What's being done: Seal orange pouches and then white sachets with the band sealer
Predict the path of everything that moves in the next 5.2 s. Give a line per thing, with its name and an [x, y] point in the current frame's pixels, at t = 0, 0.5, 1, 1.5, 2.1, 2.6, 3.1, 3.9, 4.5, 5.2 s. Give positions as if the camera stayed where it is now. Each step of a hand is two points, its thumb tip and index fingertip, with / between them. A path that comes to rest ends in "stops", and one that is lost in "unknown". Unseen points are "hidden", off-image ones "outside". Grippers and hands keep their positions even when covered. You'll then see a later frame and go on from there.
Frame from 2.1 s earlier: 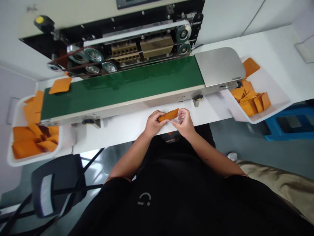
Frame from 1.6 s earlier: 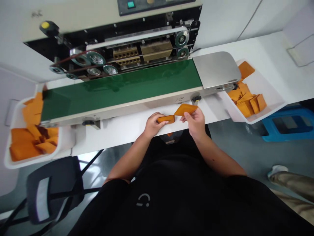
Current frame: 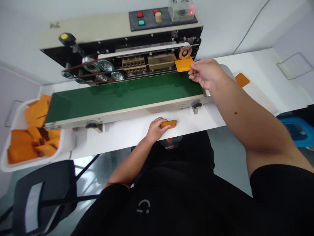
orange pouch: [184, 65] [31, 104] [31, 104] [31, 104] [31, 104] [31, 104] [31, 104] hidden hidden hidden
orange pouch: hidden hidden hidden hidden [171, 118] [198, 99] [204, 64] [170, 68] stops
orange pouch: [169, 124] [168, 123] [170, 121] [169, 121] [165, 120] [164, 120] [165, 121] [165, 121] [171, 120] [192, 94]
left hand: [171, 126]/[168, 123] [171, 125]/[168, 123] [170, 124]/[167, 120] [170, 125]/[166, 121] [167, 124]/[163, 119] [165, 123]/[161, 119] [166, 124]/[163, 121] [166, 123]/[163, 121] [168, 123]/[167, 121] [167, 123]/[165, 118]
right hand: [190, 64]/[191, 66] [173, 127]/[174, 118] [172, 123]/[172, 120] [174, 123]/[175, 122] [176, 120]/[178, 119] [205, 98]/[206, 97] [212, 72]/[211, 66] [181, 114]/[180, 111] [174, 123]/[174, 122] [197, 98]/[199, 96]

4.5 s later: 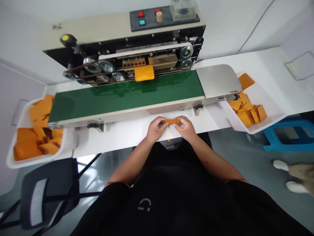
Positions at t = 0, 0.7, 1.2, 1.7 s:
orange pouch: [172, 121] [193, 96] [216, 70] [206, 67]
right hand: [174, 124]/[174, 123] [197, 100]/[200, 98] [219, 70]/[217, 69] [212, 71]/[215, 67]

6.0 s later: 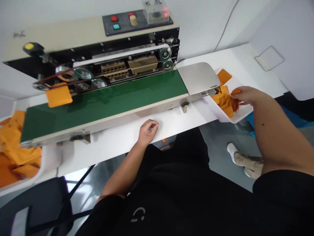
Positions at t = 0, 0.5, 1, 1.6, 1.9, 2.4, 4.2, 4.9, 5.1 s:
stack of orange pouches: [234, 100] [229, 101] [247, 83] [161, 122] [160, 123] [158, 123] stops
orange pouch: hidden hidden hidden hidden hidden hidden hidden [160, 68] [151, 72]
left hand: [158, 125]/[158, 126] [158, 125]/[158, 126] [159, 126]/[159, 126] [161, 127]/[158, 121] [161, 127]/[158, 119] [161, 126]/[155, 118] [160, 127]/[156, 120] stops
right hand: [230, 101]/[231, 100] [231, 99]/[234, 98] [235, 91]/[247, 80] [164, 125]/[163, 121] [164, 125]/[162, 121] [166, 122]/[166, 121] unknown

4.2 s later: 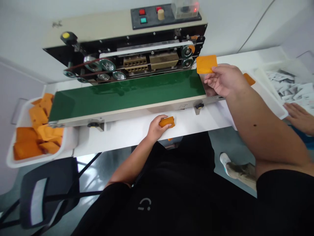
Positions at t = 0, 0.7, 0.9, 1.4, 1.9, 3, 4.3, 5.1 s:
orange pouch: hidden [180, 65] [172, 68] [172, 68] [172, 68] [172, 68] hidden hidden
orange pouch: hidden hidden hidden hidden hidden hidden [212, 77] [236, 56]

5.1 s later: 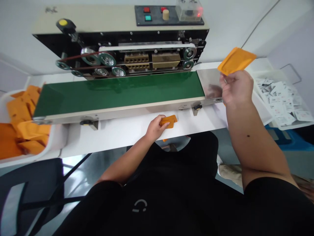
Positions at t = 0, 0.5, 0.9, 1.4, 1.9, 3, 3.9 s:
orange pouch: [236, 61] [234, 73] [225, 73] [205, 63] [185, 67] [133, 71] [133, 71]
orange pouch: hidden hidden hidden hidden hidden [174, 117] [211, 65]
right hand: [230, 78]/[236, 71] [227, 83]/[236, 78] [228, 72]/[232, 70] [205, 67]/[209, 64] [187, 64]/[190, 67] [180, 117]/[178, 118] [215, 68]/[214, 68]

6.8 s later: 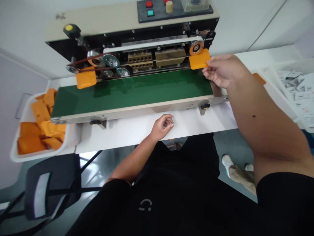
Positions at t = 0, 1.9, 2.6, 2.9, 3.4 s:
stack of orange pouches: [200, 60] [90, 80] stops
stack of orange pouches: hidden hidden hidden [198, 123] [176, 123]

